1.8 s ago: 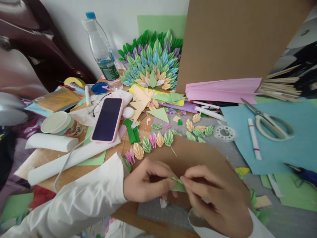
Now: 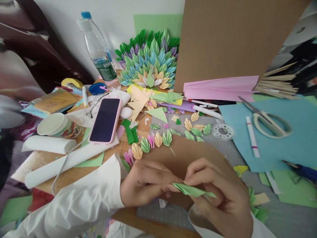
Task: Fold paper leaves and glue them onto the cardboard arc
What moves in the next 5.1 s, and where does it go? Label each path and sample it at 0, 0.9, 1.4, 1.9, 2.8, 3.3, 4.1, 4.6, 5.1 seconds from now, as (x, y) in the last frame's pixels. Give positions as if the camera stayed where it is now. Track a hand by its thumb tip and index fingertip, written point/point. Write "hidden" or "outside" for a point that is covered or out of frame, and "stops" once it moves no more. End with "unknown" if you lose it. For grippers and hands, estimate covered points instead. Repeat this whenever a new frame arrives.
light green pleated paper leaf: (191, 190) (190, 184) (185, 193) (177, 181) (176, 184) (180, 180) (181, 175) stops
left hand: (175, 188)/(191, 189) (170, 183)/(187, 182) (179, 196)/(184, 206) (179, 190)/(179, 189) (180, 191)/(185, 189) (181, 187)/(183, 190) (179, 179)/(184, 192) (179, 189)/(186, 201) (179, 184)/(181, 198)
right hand: (190, 189)/(187, 190) (183, 184)/(188, 186) (190, 193)/(195, 203) (191, 173)/(195, 186) (191, 177)/(193, 188) (188, 177)/(186, 182) (190, 179)/(183, 181) (188, 181)/(187, 183) (186, 182)/(191, 189)

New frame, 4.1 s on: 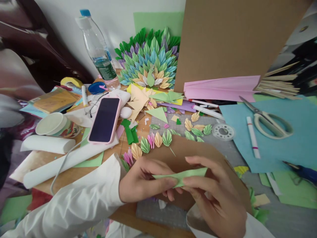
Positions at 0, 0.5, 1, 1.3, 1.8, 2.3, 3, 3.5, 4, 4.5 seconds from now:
light green pleated paper leaf: (181, 177) (180, 179) (180, 179) (185, 181) (180, 177) (179, 176) (178, 182) (179, 181) (173, 185) (173, 185)
left hand: (179, 181)/(184, 194) (179, 191)/(186, 203) (179, 186)/(180, 200) (178, 185)/(181, 195) (174, 178)/(174, 191) (174, 179)/(171, 193) (176, 181)/(173, 192) (182, 187)/(182, 206) (181, 189)/(184, 211) (182, 192)/(187, 211)
right hand: (190, 180)/(183, 183) (188, 182)/(188, 185) (186, 183)/(191, 191) (186, 182)/(201, 183) (192, 187)/(200, 183) (192, 182)/(205, 189) (185, 188)/(186, 185) (183, 186)/(182, 182) (185, 189)/(173, 187) (190, 186)/(177, 184)

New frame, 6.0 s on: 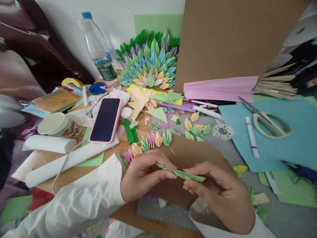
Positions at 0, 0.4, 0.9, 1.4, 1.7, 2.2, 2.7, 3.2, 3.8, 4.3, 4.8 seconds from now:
light green pleated paper leaf: (181, 174) (181, 177) (182, 198) (182, 202) (184, 195) (185, 193) (184, 191) (181, 190) (178, 187) (181, 174) (182, 173)
left hand: (177, 176)/(177, 173) (180, 183)/(175, 178) (176, 212)/(175, 195) (179, 201)/(173, 201) (177, 187)/(174, 188) (179, 193)/(176, 194) (182, 192)/(175, 203) (182, 198)/(171, 206) (184, 203)/(174, 208) (183, 199)/(177, 189) (174, 181)/(178, 177)
right hand: (183, 178)/(184, 177) (186, 179)/(188, 185) (191, 202)/(185, 203) (186, 207)/(179, 208) (176, 209)/(178, 195) (184, 195)/(180, 199) (182, 200)/(186, 202) (182, 196)/(184, 201) (180, 197)/(178, 184) (180, 177)/(189, 179) (179, 176)/(188, 187)

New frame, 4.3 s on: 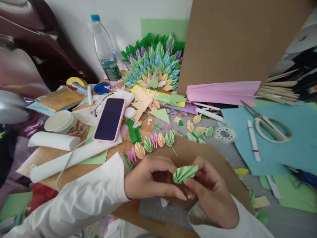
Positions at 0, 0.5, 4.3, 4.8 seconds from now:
light green pleated paper leaf: (184, 174) (186, 173) (173, 153) (172, 164)
blue hot glue gun: (307, 179) (307, 179) hidden (249, 179)
left hand: (187, 198)/(180, 188) (178, 181)/(182, 177) (165, 155)/(163, 150) (163, 162)/(161, 163)
right hand: (184, 177)/(192, 179) (182, 175)/(191, 187) unknown

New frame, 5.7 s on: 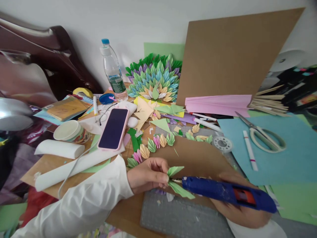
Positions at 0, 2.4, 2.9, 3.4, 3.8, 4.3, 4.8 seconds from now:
light green pleated paper leaf: (176, 184) (177, 179) (177, 180) (178, 184) (181, 194) (185, 188) (183, 190)
blue hot glue gun: (230, 193) hidden outside stops
left hand: (168, 180)/(163, 176) (169, 175)/(164, 177) (169, 177)/(164, 175) (171, 181)/(166, 177) (175, 189)/(168, 185) (179, 201)/(179, 180) (178, 196)/(181, 185)

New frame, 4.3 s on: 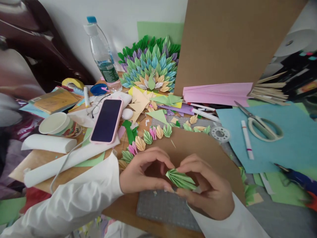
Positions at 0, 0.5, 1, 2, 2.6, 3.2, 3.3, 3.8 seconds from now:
light green pleated paper leaf: (181, 180) (178, 182) (176, 180) (179, 176) (177, 171) (178, 162) (179, 164) (183, 156)
left hand: (174, 193)/(175, 172) (173, 188)/(177, 177) (172, 186)/(177, 179) (173, 183)/(175, 173) (174, 178)/(171, 171) (173, 166)/(168, 174) (176, 170)/(169, 177) (121, 120)/(107, 104)
right hand: (176, 191)/(179, 175) (176, 189)/(177, 180) (177, 185)/(175, 180) (178, 181)/(180, 177) (175, 180)/(178, 160) (178, 174)/(177, 169) (178, 172)/(177, 170) (181, 162)/(179, 165)

